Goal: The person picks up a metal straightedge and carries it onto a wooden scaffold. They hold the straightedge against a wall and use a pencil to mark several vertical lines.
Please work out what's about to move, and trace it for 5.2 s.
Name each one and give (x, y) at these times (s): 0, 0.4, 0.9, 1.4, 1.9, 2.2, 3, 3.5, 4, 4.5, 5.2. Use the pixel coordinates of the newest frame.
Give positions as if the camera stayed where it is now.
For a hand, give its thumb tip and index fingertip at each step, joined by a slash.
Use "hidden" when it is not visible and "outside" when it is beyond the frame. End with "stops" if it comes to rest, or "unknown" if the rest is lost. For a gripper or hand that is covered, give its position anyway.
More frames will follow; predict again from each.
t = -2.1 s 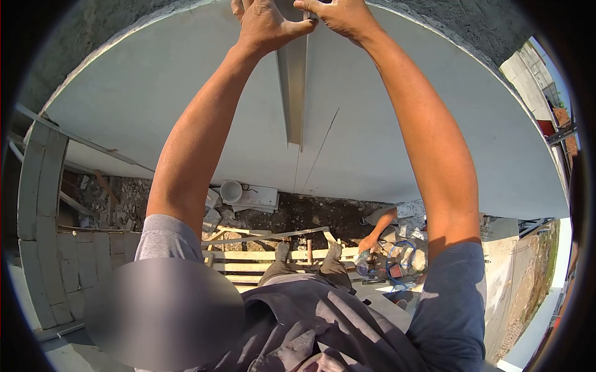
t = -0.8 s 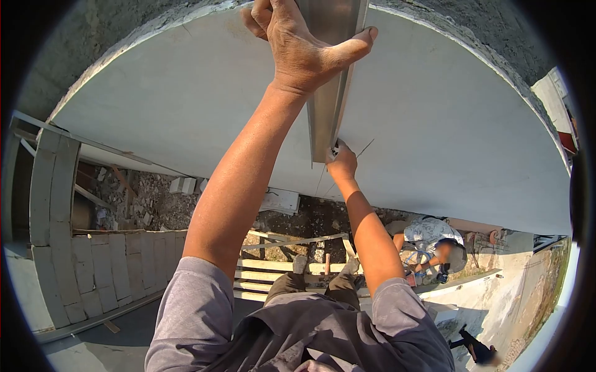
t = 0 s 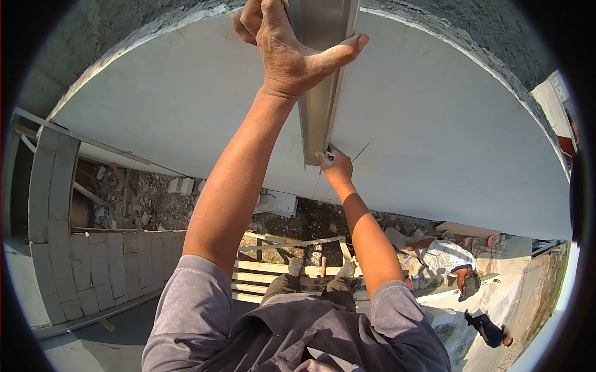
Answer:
metal channel straightedge: (322, 88) (326, 90) (325, 91) (323, 94) (324, 94) (324, 96) (313, 99) (325, 98) (325, 98) (320, 89) (322, 31)
dark pencil: (330, 154) (328, 160) (330, 160) (329, 160) (330, 160) (329, 160) (336, 160) (330, 158) (331, 159) (346, 143) (390, 37)
left hand: (350, 41)/outside (357, 41)/outside (351, 38)/outside (353, 40)/outside (353, 39)/outside (352, 40)/outside (355, 38)/outside (363, 39)/outside (358, 39)/outside (360, 39)/outside (368, 47)/outside
right hand: (317, 154)/(328, 147) (318, 160)/(327, 153) (322, 159)/(327, 154) (320, 159)/(325, 153) (320, 159)/(326, 152) (320, 159)/(326, 152) (327, 160)/(331, 153) (317, 159)/(327, 149) (319, 157)/(327, 152) (341, 142)/(344, 136) (378, 39)/(389, 31)

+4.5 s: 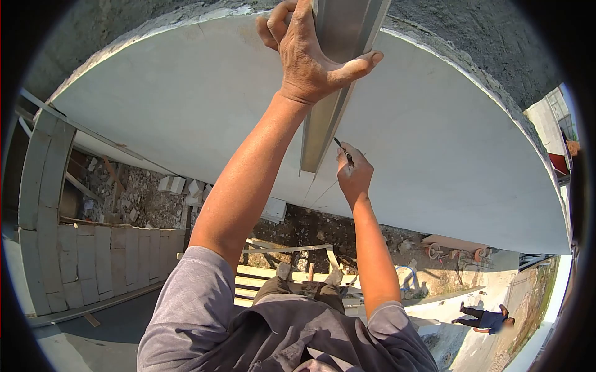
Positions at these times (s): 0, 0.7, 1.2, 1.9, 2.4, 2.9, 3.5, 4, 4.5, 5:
metal channel straightedge: (331, 98) (340, 44) (339, 49) (382, 113) (371, 100) (372, 105) (374, 107) (374, 105) (377, 109) (377, 109)
dark pencil: (345, 152) (402, 57) (331, 163) (354, 172) (370, 178) (359, 170) stops
left hand: (372, 55)/(317, 0) (379, 64)/outside (364, 52)/(311, 1) (418, 71)/(387, 22) (438, 60)/(412, 24) (442, 66)/(408, 18) (444, 73)/(415, 23) (435, 69)/(415, 18) (442, 74)/(412, 15) (450, 79)/(432, 31)
right hand: (340, 150)/(343, 144) (391, 58)/(402, 52) (331, 169)/(332, 164) (373, 294)/(372, 293) (356, 187)/(365, 178) (348, 171)/(354, 165) stops

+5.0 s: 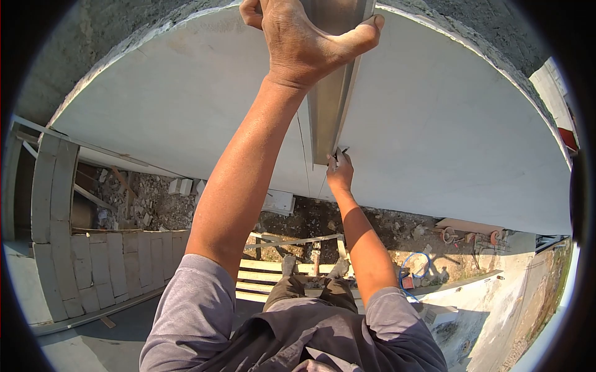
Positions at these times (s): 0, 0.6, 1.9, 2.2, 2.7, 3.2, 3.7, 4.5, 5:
metal channel straightedge: (333, 86) (335, 84) (331, 82) (328, 84) (329, 93) (197, 115) (186, 201) (480, 276) (473, 246)
dark pencil: (341, 153) (342, 154) (385, 93) (388, 53) (341, 185) (348, 204) (367, 263) (507, 292) (489, 265)
left hand: (381, 23)/outside (374, 20)/outside (379, 23)/outside (372, 18)/outside (371, 16)/outside (240, 124)/(162, 71) (234, 247)/(200, 224) (296, 266)/(290, 252) (266, 279)/(260, 276)
right hand: (331, 155)/(336, 147) (329, 155)/(335, 149) (382, 112)/(387, 103) (380, 51)/(387, 40) (339, 185)/(341, 186) (372, 308)/(370, 309) (330, 280)/(348, 227) (503, 281)/(501, 281) (488, 256)/(494, 265)

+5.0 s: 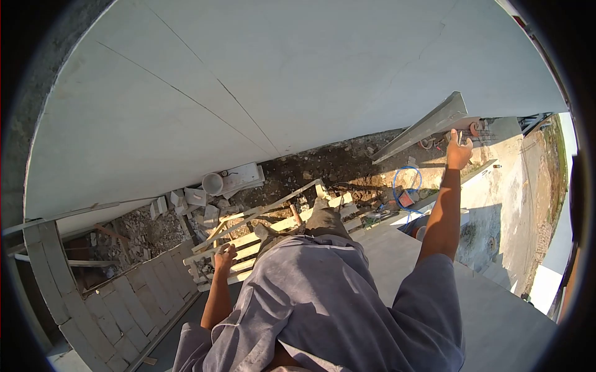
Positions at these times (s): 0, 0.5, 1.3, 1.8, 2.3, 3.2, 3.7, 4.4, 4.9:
metal channel straightedge: (430, 126) (312, 168) stops
dark pencil: (460, 139) (358, 213) (356, 219) (325, 143) hidden hidden hidden hidden hidden
left hand: (233, 245)/(231, 245) (230, 245)/(231, 244) (231, 242)/(233, 242) (224, 240)/(225, 241) (224, 255)/(227, 256) (225, 266)/(228, 269) (229, 263)/(232, 264) (235, 239)/(236, 238) outside
right hand: (453, 129)/(467, 138) (355, 212)/(356, 210) (352, 219)/(351, 220) (325, 151)/(327, 143) unknown

